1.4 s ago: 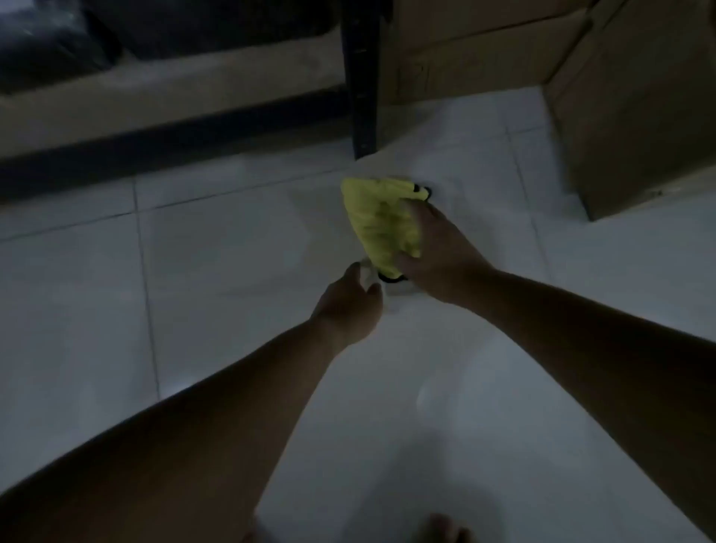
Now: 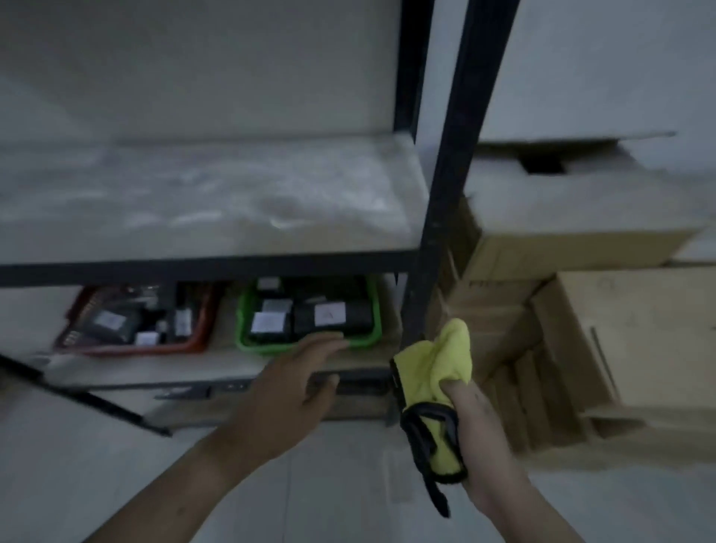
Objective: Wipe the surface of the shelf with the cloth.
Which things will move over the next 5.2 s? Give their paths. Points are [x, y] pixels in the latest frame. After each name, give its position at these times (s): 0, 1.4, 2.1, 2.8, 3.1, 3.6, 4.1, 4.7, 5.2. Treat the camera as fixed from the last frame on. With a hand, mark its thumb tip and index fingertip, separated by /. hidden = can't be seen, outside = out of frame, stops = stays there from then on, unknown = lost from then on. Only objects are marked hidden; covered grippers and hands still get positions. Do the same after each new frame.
yellow cloth with black trim: [433, 397] [335, 177] [397, 181] [328, 192] [382, 174] [390, 147] [381, 127] [381, 133] [368, 128]
left hand: [339, 373]/[354, 338] [270, 252]/[281, 250] [246, 247]/[251, 225] [242, 250]/[247, 234] [243, 250]/[251, 234] stops
right hand: [439, 375]/[426, 362] [344, 174]/[347, 162] [388, 212]/[404, 185] [310, 215]/[327, 196] [376, 184]/[392, 163] [386, 154]/[398, 142] [380, 134]/[386, 126] [386, 145]/[394, 124] [371, 132]/[379, 116]

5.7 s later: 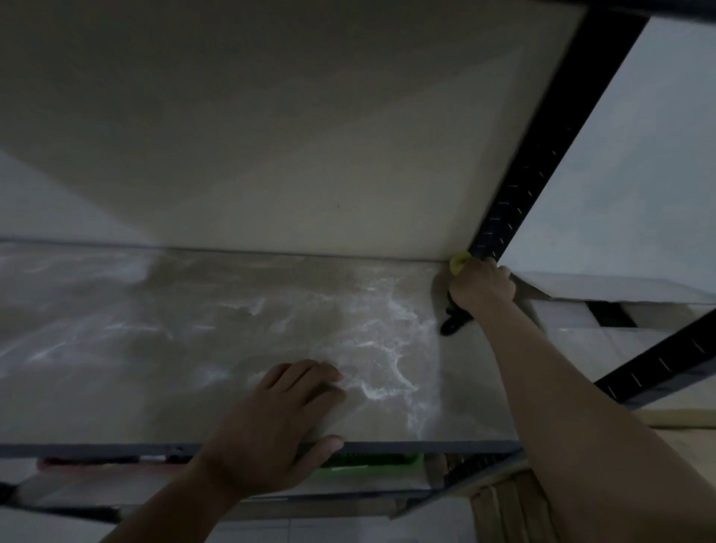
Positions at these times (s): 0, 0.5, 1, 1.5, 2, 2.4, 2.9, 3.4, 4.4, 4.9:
yellow cloth with black trim: [459, 271] [462, 271] [448, 268] [438, 264] [450, 261] [418, 328] [430, 327] [455, 284] [437, 367] [466, 414]
right hand: [465, 281]/[475, 271] [469, 275]/[472, 261] [456, 273]/[453, 263] [442, 274]/[438, 254] [455, 278]/[454, 259] [431, 334]/[417, 321] [434, 338]/[431, 307] [463, 304]/[459, 279] [442, 388]/[437, 351] [474, 432]/[464, 377]

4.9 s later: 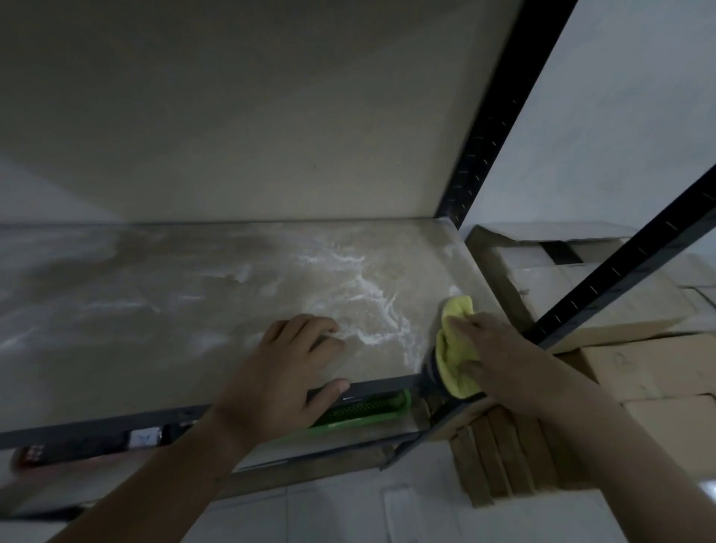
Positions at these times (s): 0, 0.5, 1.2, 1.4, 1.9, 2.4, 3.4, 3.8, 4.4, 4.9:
yellow cloth with black trim: [453, 347] [408, 300] [459, 261] [416, 257] [419, 254] [403, 251] [435, 227] [435, 222] [441, 223] [434, 255]
left hand: [341, 378]/[334, 352] [342, 379]/[335, 350] [345, 374]/[337, 351] [345, 376]/[336, 353] [344, 377]/[338, 353] [344, 382]/[338, 356] [343, 393]/[343, 357] stops
right hand: [462, 361]/[448, 316] [421, 302]/[418, 274] [465, 255]/[466, 253] [415, 276]/[417, 257] [416, 275]/[414, 259] [417, 270]/[406, 249] [438, 241]/[436, 228] [435, 243]/[437, 220] [440, 234]/[447, 223] [436, 227]/[444, 226]

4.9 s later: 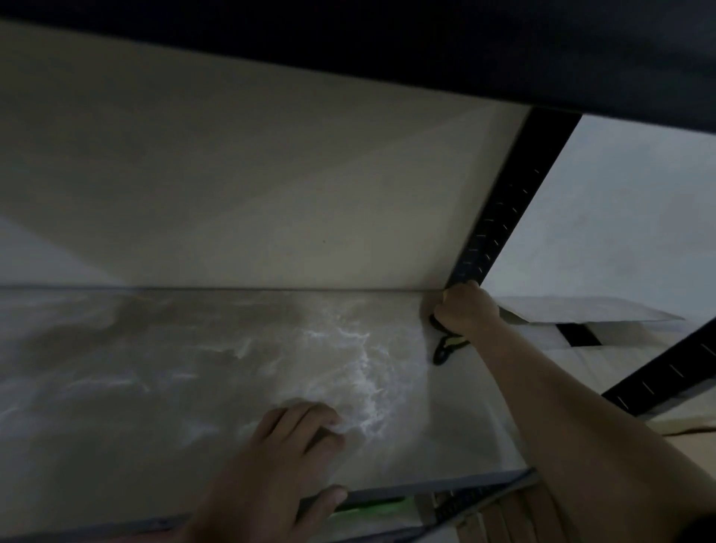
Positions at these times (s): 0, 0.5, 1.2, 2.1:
yellow cloth with black trim: [443, 330] [428, 321] [430, 297] [369, 306]
left hand: [341, 506]/[342, 458] [342, 506]/[346, 453] [342, 504]/[341, 460] [349, 491]/[344, 452]
right hand: [446, 302]/[454, 300] [433, 312]/[433, 304] [442, 312]/[430, 293] [378, 324]/[370, 307]

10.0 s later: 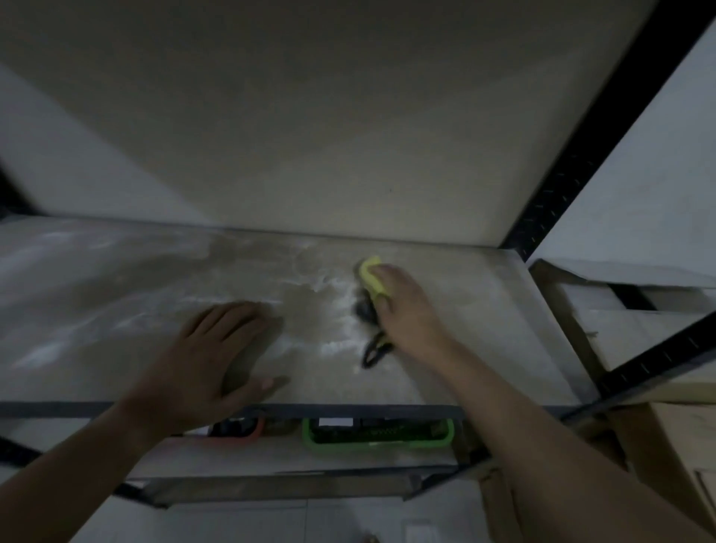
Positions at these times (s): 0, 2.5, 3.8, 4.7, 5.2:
yellow cloth with black trim: [371, 289] [500, 288] [312, 271] [309, 236] [276, 252]
left hand: [274, 375]/[269, 322] [278, 404]/[262, 327] [183, 364]/[175, 308] [175, 368]/[171, 325] [172, 368]/[171, 325]
right hand: [384, 298]/[376, 271] [498, 289]/[507, 285] [323, 282]/[301, 268] [309, 246]/[302, 225] [304, 255]/[272, 243]

